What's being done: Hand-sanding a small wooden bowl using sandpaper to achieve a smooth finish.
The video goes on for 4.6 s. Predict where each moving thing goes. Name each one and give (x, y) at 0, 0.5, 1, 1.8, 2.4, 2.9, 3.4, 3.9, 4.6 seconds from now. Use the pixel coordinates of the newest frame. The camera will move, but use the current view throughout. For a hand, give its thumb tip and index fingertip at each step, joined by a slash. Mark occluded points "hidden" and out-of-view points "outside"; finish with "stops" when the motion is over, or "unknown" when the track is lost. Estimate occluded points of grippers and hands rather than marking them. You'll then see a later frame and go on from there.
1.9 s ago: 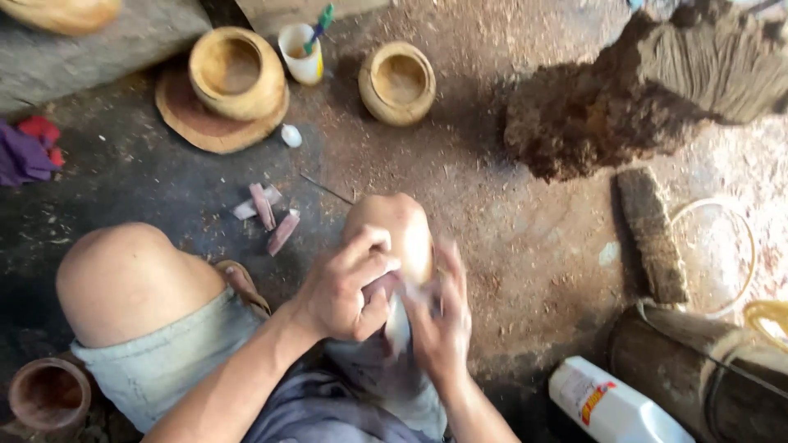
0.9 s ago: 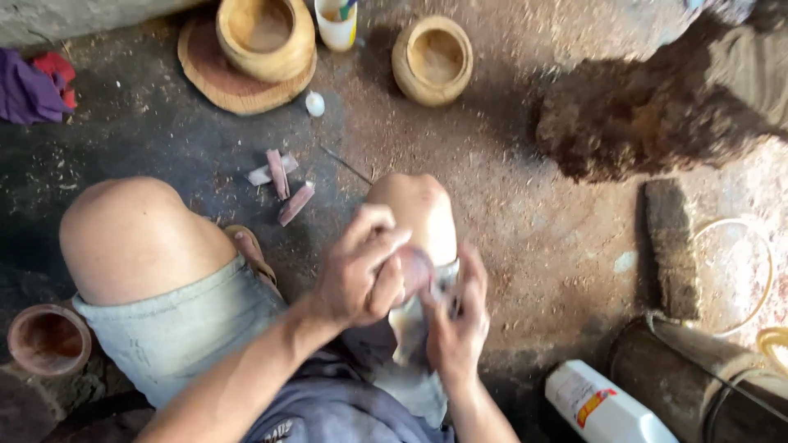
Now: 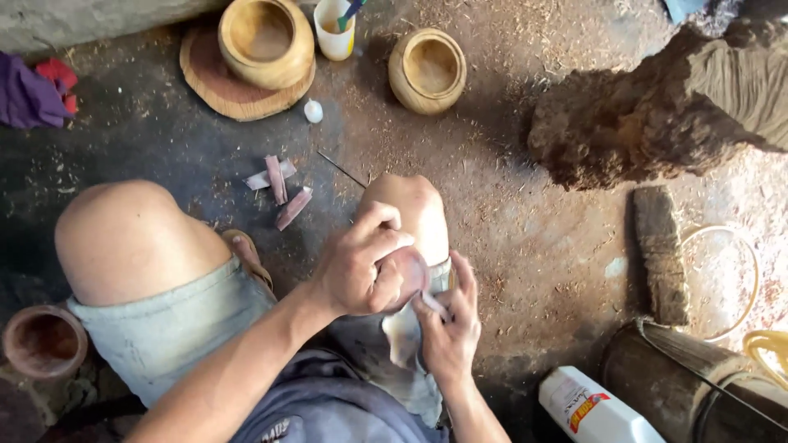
round reddish wooden lid with knob: (401, 278) (391, 275) (402, 326) (425, 284) (426, 273) stops
folded sandpaper with blue-printed back: (416, 320) (473, 360) (477, 356) (490, 313) (411, 324) (409, 354) (411, 337) (436, 307) (408, 295)
left hand: (389, 260)/(408, 241) (384, 240)/(377, 240) (390, 254)/(387, 261) (421, 251)/(420, 245) (371, 314)/(414, 274) (390, 324)/(404, 311) (396, 322)/(411, 308) (403, 309)/(415, 289) (397, 298)/(408, 292)
right hand: (420, 288)/(443, 261) (490, 332)/(491, 325) (498, 333)/(484, 343) (503, 312)/(514, 306) (443, 312)/(436, 290) (438, 331)/(431, 299) (436, 317)/(440, 291) (429, 323)/(437, 290) (463, 302)/(500, 255)

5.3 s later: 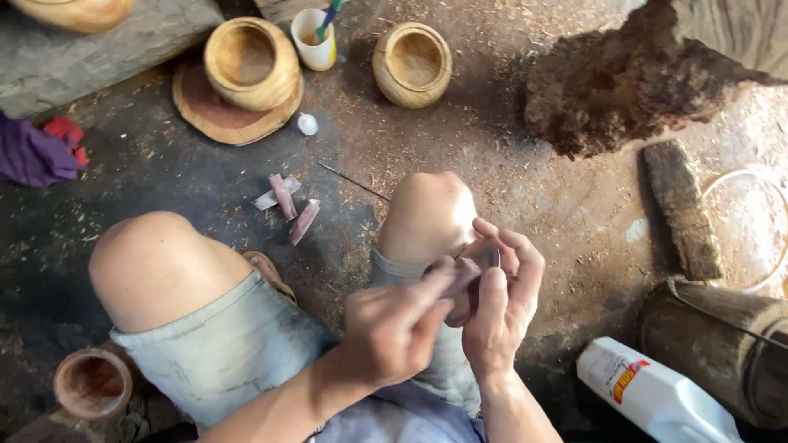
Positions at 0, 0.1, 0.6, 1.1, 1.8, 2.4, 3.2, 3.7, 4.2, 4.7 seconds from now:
round reddish wooden lid with knob: (474, 273) (466, 274) (452, 264) (444, 269) (454, 321) (446, 291) (445, 295) (453, 295) (447, 296) (446, 292)
folded sandpaper with blue-printed back: (461, 278) (467, 265) (466, 255) (462, 263) (470, 280) (468, 244) (475, 254) (465, 279) (475, 278) (478, 266)
left hand: (443, 301)/(456, 266) (441, 286)/(456, 255) (439, 268)/(445, 241) (431, 292)/(436, 260) (433, 319)/(443, 291) (437, 279)/(451, 255) (439, 271)/(442, 291) (411, 311)/(415, 286) (430, 294)/(441, 269) (440, 290)/(446, 264)
right hand: (498, 270)/(501, 238) (496, 264)/(495, 236) (475, 257)/(476, 251) (487, 258)/(486, 253) (455, 371)/(480, 261) (453, 323)/(458, 280) (449, 329)/(469, 269) (465, 351)/(499, 261) (466, 333)/(492, 255) (460, 330)/(473, 276)

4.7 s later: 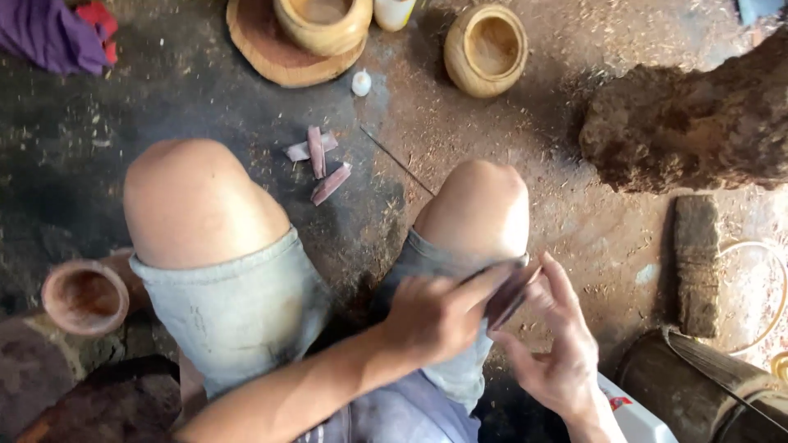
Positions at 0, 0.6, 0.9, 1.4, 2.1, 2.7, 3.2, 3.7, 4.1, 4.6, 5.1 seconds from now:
round reddish wooden lid with knob: (511, 295) (520, 304) (515, 304) (301, 160) outside (164, 205) (253, 241) (155, 275) (127, 280) (174, 195) (184, 204)
folded sandpaper with blue-printed back: (505, 271) (488, 296) (456, 258) (404, 196) (329, 107) stops
folded reddish sandpaper: (330, 183) (330, 183) (330, 183) (323, 184) (314, 185) (242, 134) (293, 223) (320, 208) (295, 228) (131, 262) (252, 300)
left hand: (504, 291)/(513, 266) (477, 308)/(506, 285) (513, 219)/(493, 230) (213, 118)/(282, 90) outside (141, 232)/(215, 163) (246, 257)/(300, 171) (96, 303)/(200, 171) (75, 315)/(174, 175) (204, 205)/(193, 140) (127, 209)/(167, 126)
right hand: (496, 333)/(528, 283) (498, 346)/(557, 267) (498, 332)/(558, 273) (261, 257)/(300, 47) (334, 195)/(331, 164) (271, 189)/(292, 194) (356, 198)/(352, 208) (361, 202)/(383, 155) (335, 221)/(368, 183) (262, 213)/(249, 169) (319, 276)/(309, 246)

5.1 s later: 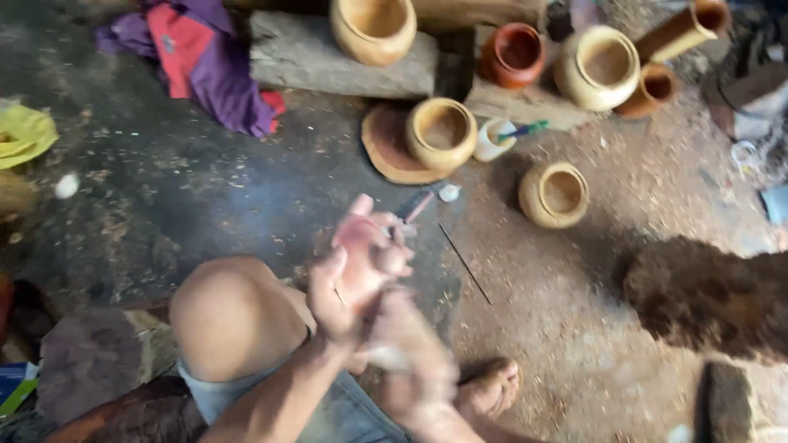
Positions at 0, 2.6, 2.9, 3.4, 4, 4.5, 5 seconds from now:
round reddish wooden lid with knob: (364, 261) (499, 230) (447, 266) (423, 264) (448, 277) (440, 265) (440, 254)
folded reddish sandpaper: (384, 345) (534, 259) (534, 259) hidden hidden hidden hidden
left hand: (338, 255)/(366, 207) (500, 209)/(521, 232) (462, 275)/(470, 221) (451, 253)/(456, 220) (468, 287)/(473, 237) (469, 273)/(462, 212) (470, 289)/(457, 209)
right hand: (412, 341)/(407, 314) (517, 208)/(533, 260) (490, 268)/(504, 256) (469, 241)/(447, 259) (467, 237)/(451, 253) (442, 227)/(420, 241) (455, 227)/(426, 228)

